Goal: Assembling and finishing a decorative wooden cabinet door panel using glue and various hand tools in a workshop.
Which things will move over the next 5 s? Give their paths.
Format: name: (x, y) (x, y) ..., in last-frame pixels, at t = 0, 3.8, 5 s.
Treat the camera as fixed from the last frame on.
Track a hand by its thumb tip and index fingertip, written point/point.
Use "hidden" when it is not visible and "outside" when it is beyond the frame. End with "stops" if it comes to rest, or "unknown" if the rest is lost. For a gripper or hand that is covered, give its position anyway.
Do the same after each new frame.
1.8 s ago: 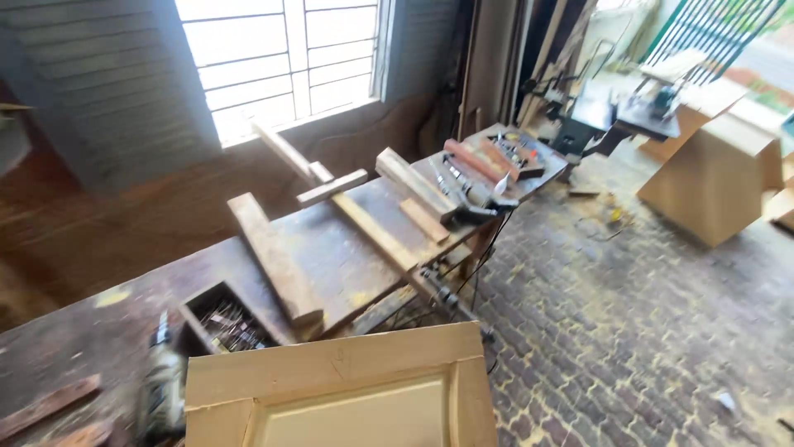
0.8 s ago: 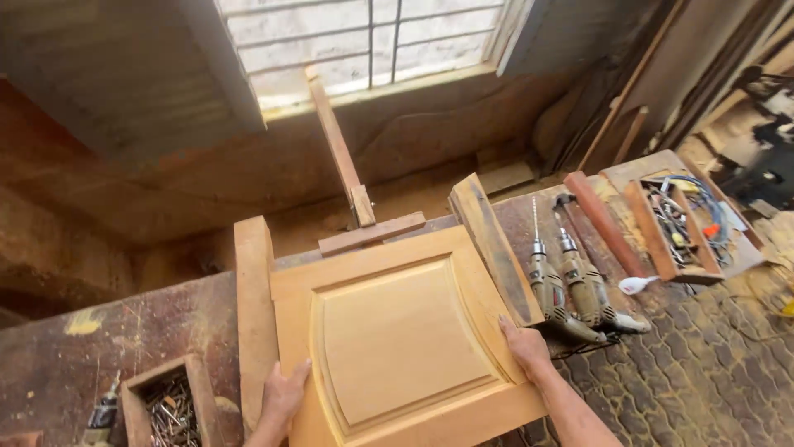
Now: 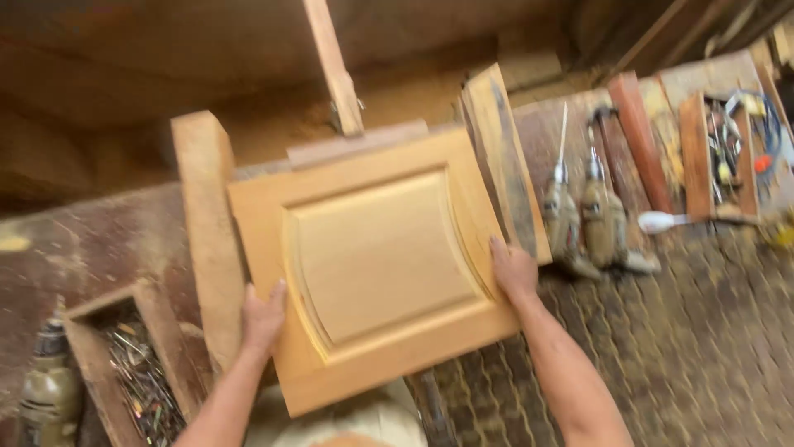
short orange-brown wooden block: hidden (533, 334) (436, 379)
right hand: (494, 237)/(499, 254) (582, 391)/(586, 365) (500, 367)/(480, 348)

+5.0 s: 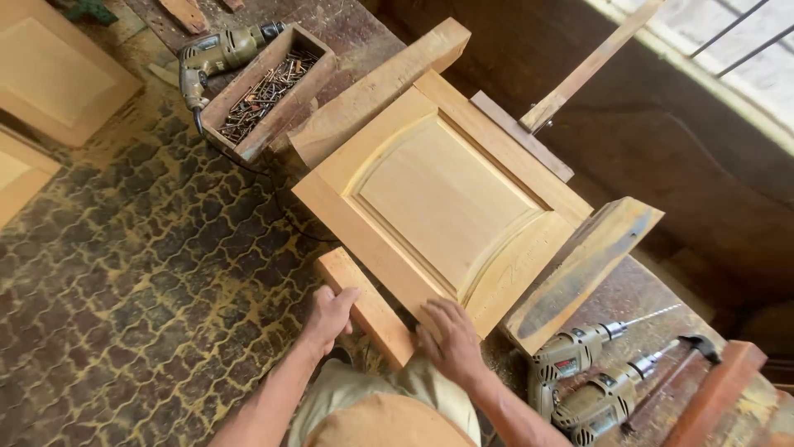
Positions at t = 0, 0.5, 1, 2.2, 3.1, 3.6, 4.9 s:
short orange-brown wooden block: (366, 307) (374, 287) (366, 279) (358, 289) (364, 274) (364, 277) (343, 257)
metal clamp screw with handle: (285, 363) (285, 363) (285, 363) (285, 363) (288, 364) (245, 357) (291, 373)
left hand: (357, 290)/(356, 307) (364, 272)/(366, 288) (226, 343)/(227, 349) (373, 293)/(373, 301) (292, 363)/(286, 359) (186, 353)/(213, 346) (279, 339)/(284, 340)
right hand: (418, 334)/(424, 307) (403, 307)/(406, 279) (393, 319)/(389, 281) (402, 304)/(399, 281) (388, 316)/(386, 276) (386, 317)/(382, 271) (355, 285)/(350, 245)

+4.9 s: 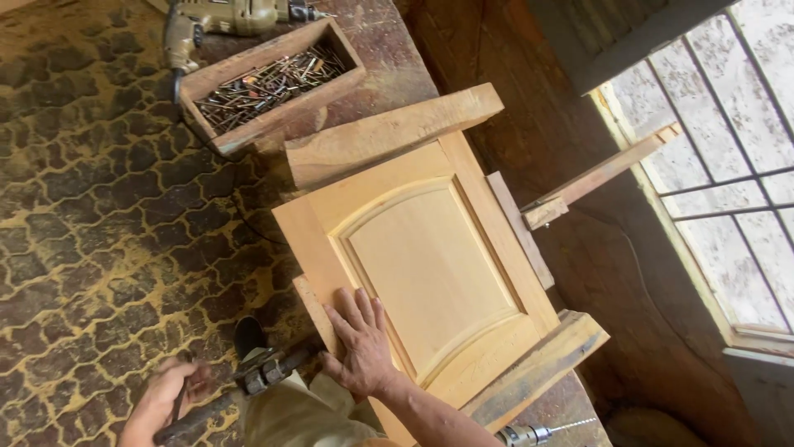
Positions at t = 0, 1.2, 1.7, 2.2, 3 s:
short orange-brown wooden block: (318, 318) (315, 326) (318, 324) (321, 326) (335, 331)
right hand: (324, 356)/(329, 304) (333, 368)/(334, 316) (332, 371)/(335, 317) (329, 368)/(335, 315) (330, 332)/(357, 288)

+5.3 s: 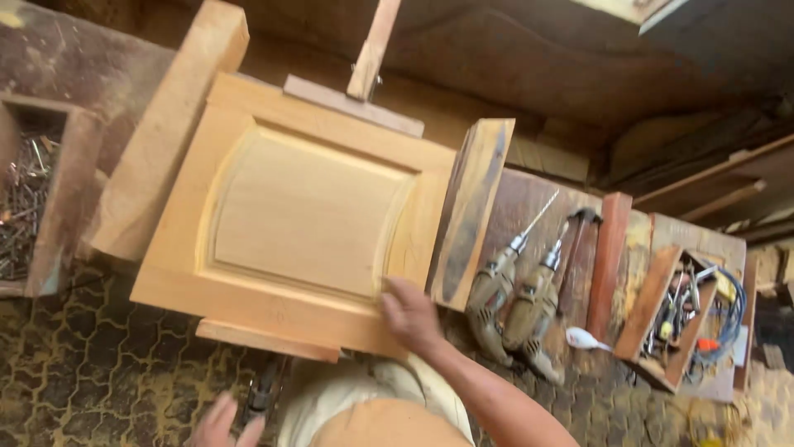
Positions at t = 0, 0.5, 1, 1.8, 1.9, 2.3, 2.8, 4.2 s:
claw hammer with dark wooden handle: (573, 255) (573, 255) (573, 255) (369, 357) (330, 373) (260, 384) (275, 364) (347, 330)
right hand: (383, 300)/(383, 283) (513, 389)/(516, 384) (566, 294)/(576, 292) (420, 412)/(415, 386) (412, 397)/(411, 375) (399, 325)/(392, 332) (401, 327)/(397, 339) (418, 246)/(428, 232)

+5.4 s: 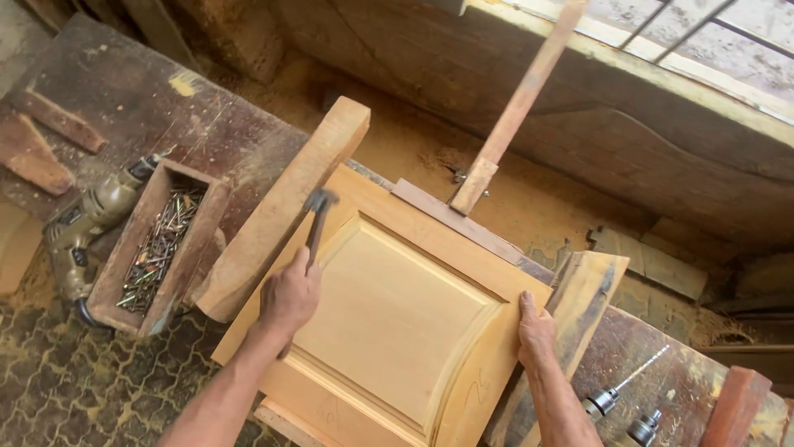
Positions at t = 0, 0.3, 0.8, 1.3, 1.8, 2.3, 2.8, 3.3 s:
claw hammer with dark wooden handle: (309, 255) (321, 249) (222, 344) (243, 420) (266, 437) outside outside (533, 394)
left hand: (321, 271)/(312, 263) (326, 258)/(318, 251) (236, 348)/(226, 352) (245, 426)/(240, 434) outside/(267, 446) outside outside (549, 422)/(537, 414)
right hand: (526, 292)/(520, 300) (527, 294)/(523, 302) (528, 291)/(527, 303) (533, 285)/(528, 299) (529, 283)/(526, 294) (538, 407)/(549, 376) outside outside/(500, 418)

